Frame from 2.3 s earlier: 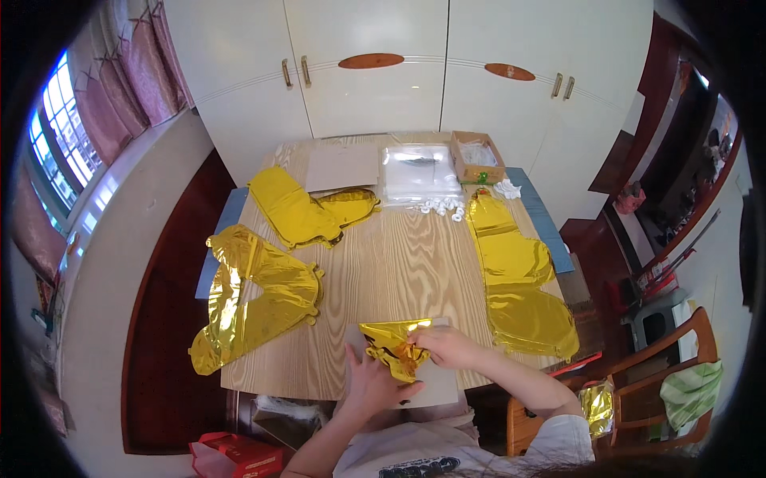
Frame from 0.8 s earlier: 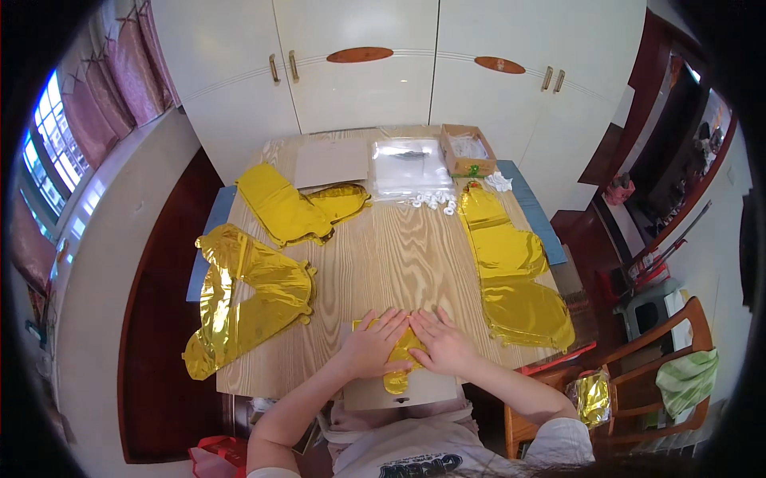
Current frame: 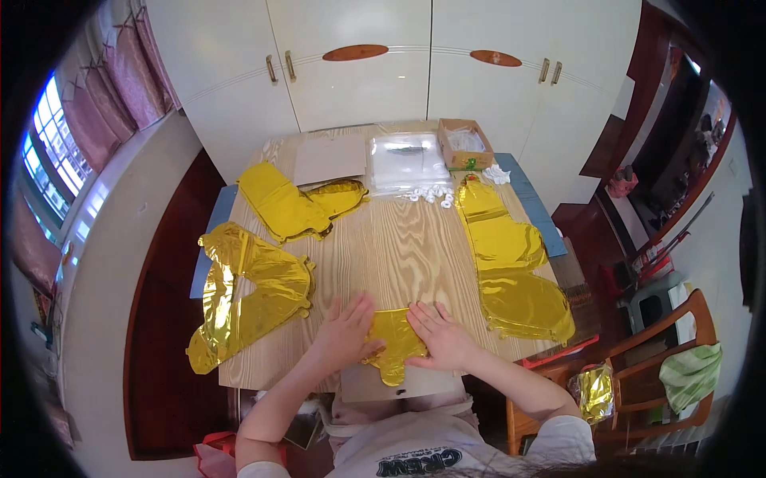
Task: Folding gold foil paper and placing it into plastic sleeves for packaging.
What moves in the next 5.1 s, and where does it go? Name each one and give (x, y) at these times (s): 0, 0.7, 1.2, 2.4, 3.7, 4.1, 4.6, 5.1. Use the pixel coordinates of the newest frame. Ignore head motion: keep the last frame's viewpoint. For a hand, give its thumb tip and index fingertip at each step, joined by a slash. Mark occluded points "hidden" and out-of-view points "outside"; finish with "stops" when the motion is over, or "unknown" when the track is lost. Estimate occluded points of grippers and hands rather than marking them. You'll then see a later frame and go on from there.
folded gold foil balloon: (393, 339) (401, 337) (399, 322) (389, 324) (386, 324) (387, 324) (385, 326) (391, 322)
cardboard insert card with FALL print: (407, 378) (397, 357) (401, 341) (412, 349) (395, 353) stops
left hand: (379, 342)/(371, 299) (406, 341)/(418, 316) (406, 334)/(423, 318) (372, 349)/(352, 310) (402, 302)/(415, 281) (401, 300)/(415, 280) (402, 300)/(416, 281) (404, 305)/(416, 281)
right hand: (408, 361)/(414, 312) (423, 396)/(409, 385) (428, 370)/(418, 363) (420, 322)/(411, 289) (399, 335)/(400, 317) (408, 326)/(405, 319) (400, 333)/(391, 323) (392, 363)/(394, 340)

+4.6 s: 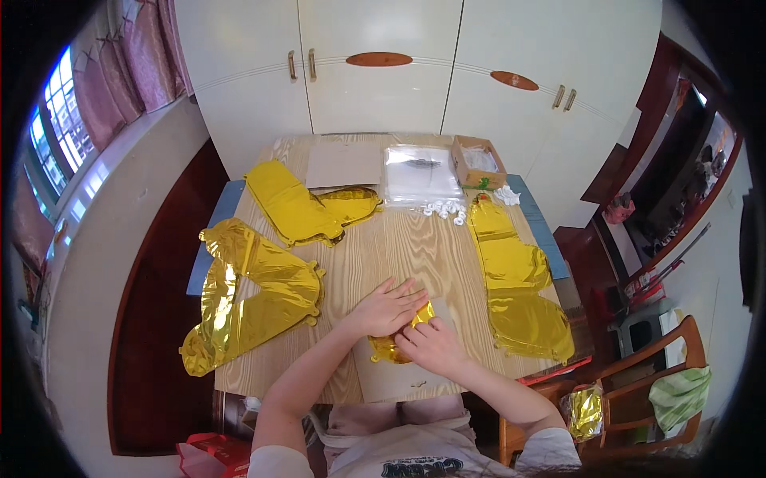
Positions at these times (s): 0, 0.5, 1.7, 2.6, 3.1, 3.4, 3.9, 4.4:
cardboard insert card with FALL print: (405, 367) (405, 367) (405, 367) (405, 367) (405, 367) (411, 361) (467, 391) (494, 304)
left hand: (411, 314)/(425, 295) (412, 319)/(425, 296) (411, 346)/(427, 317) (389, 342)/(398, 310) (400, 324)/(413, 297) (404, 331)/(421, 308) (406, 339)/(423, 318) (407, 363)/(424, 335)
right hand: (408, 347)/(401, 336) (399, 376)/(402, 353) (406, 395)/(415, 350) (406, 392)/(416, 349) (407, 391)/(415, 350) (415, 391)/(406, 372) (519, 388)/(512, 384) (533, 293)/(530, 281)

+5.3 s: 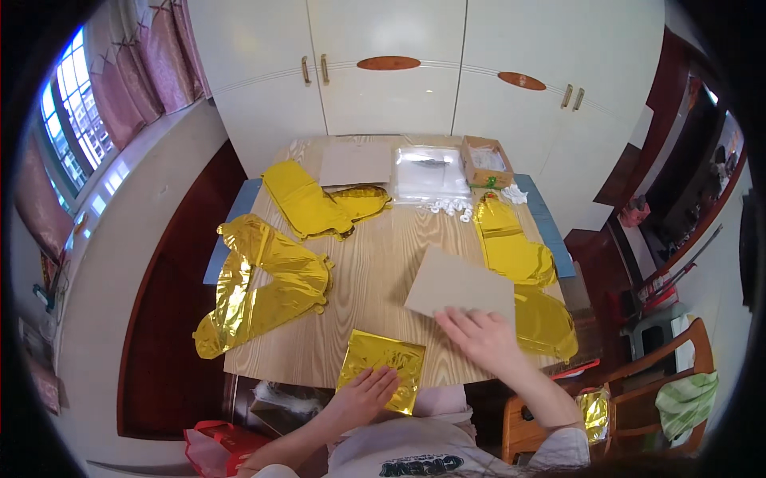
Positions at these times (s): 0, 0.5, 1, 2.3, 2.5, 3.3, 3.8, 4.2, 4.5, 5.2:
folded gold foil balloon: (382, 370) (388, 363) (367, 358) (414, 359) (414, 356) (415, 345) (415, 344) (415, 346) (414, 345) hidden
cardboard insert card with FALL print: (462, 293) (455, 299) (424, 342) (411, 352) (410, 352) (406, 338) stops
left hand: (381, 400)/(394, 379) (371, 399)/(382, 377) (345, 363)/(357, 354) (415, 378)/(401, 342) (432, 383)/(404, 335) (421, 368)/(392, 321) (417, 360)/(422, 320) stops
right hand: (463, 330)/(449, 314) (446, 333)/(443, 315) (446, 354)/(441, 330) (432, 353)/(420, 331) (431, 353)/(420, 331) (416, 324)/(399, 304) (428, 315)/(414, 296) (471, 364)/(460, 351) (468, 359)/(456, 343) (466, 357)/(453, 343)

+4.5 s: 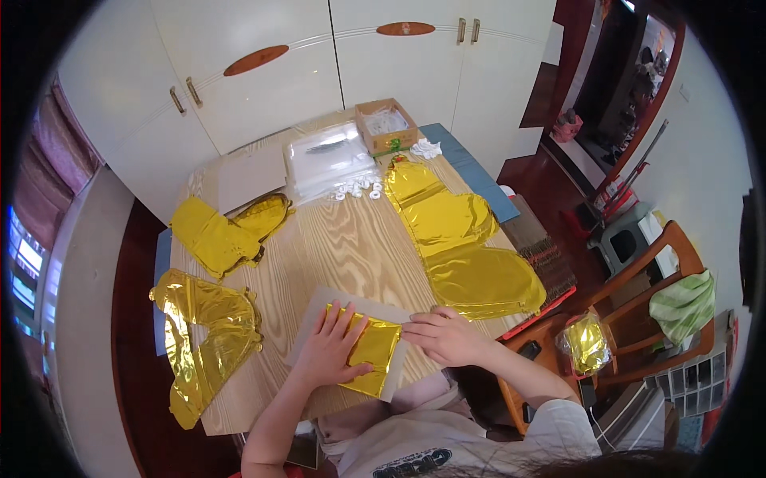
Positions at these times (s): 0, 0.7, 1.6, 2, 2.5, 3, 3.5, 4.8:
right hand: (426, 347)/(406, 335) (421, 346)/(403, 336) (415, 363)/(400, 343) (411, 363)/(396, 348) (401, 333)/(399, 322) (400, 326)/(396, 313) (398, 325)/(400, 317) (395, 359)/(386, 332)

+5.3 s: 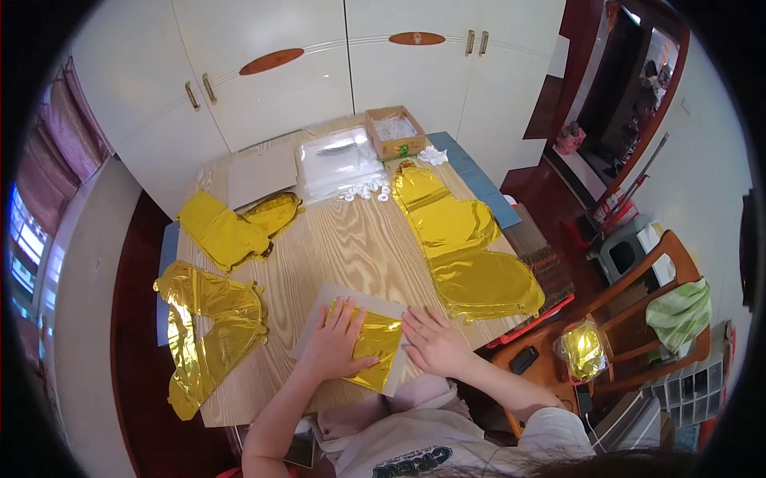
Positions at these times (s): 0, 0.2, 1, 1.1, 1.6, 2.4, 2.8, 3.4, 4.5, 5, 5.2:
folded gold foil balloon: (369, 347) (368, 346) (368, 347) (368, 347) (368, 346) (369, 346) (367, 346) (358, 358) (325, 336) (328, 328) (325, 305)
cardboard insert card with FALL print: (357, 339) (357, 339) (357, 339) (357, 339) (357, 339) (357, 339) (357, 339) (357, 340) (408, 365) (440, 350) (368, 380)
right hand: (409, 347)/(407, 322) (415, 341)/(412, 320) (403, 328)/(402, 318) (404, 328)/(403, 319) (411, 324)/(413, 322) (385, 361)/(386, 333) (396, 340)/(392, 314) (411, 377)/(398, 331) (469, 364)/(460, 360) (520, 342)/(517, 338) (459, 343)/(453, 348)

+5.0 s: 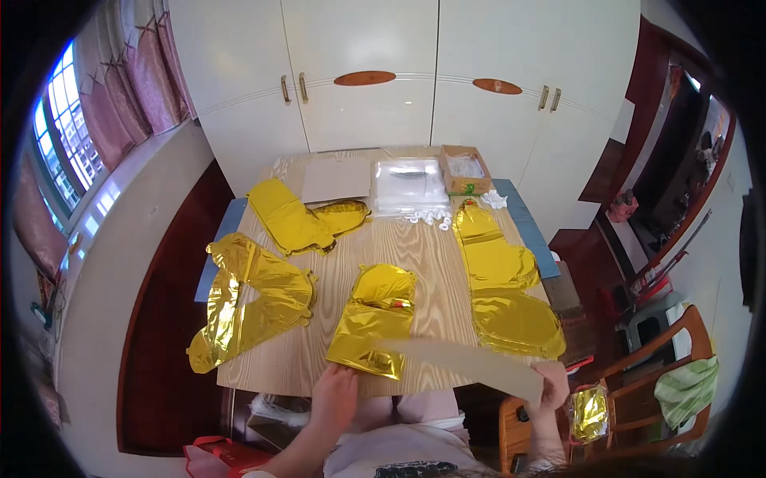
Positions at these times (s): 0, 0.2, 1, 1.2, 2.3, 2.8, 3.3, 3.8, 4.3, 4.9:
folded gold foil balloon: (373, 323) (378, 302) (378, 298) (380, 297) (383, 288) stops
cardboard insert card with FALL print: (467, 364) (396, 377) (372, 360) (375, 358) stops
left hand: (338, 366)/(343, 354) (332, 388)/(288, 361) (356, 401)/(369, 376) (365, 399)/(371, 366) (392, 362)/(382, 326) stops
right hand: (536, 376)/(534, 370) (483, 364)/(477, 367) (370, 303)/(354, 292) (371, 306)/(354, 297) (376, 308)/(358, 304) (368, 306)/(352, 300) (366, 310)/(356, 295) (383, 273)/(387, 252) (383, 278)/(388, 267) (402, 274)/(420, 255)

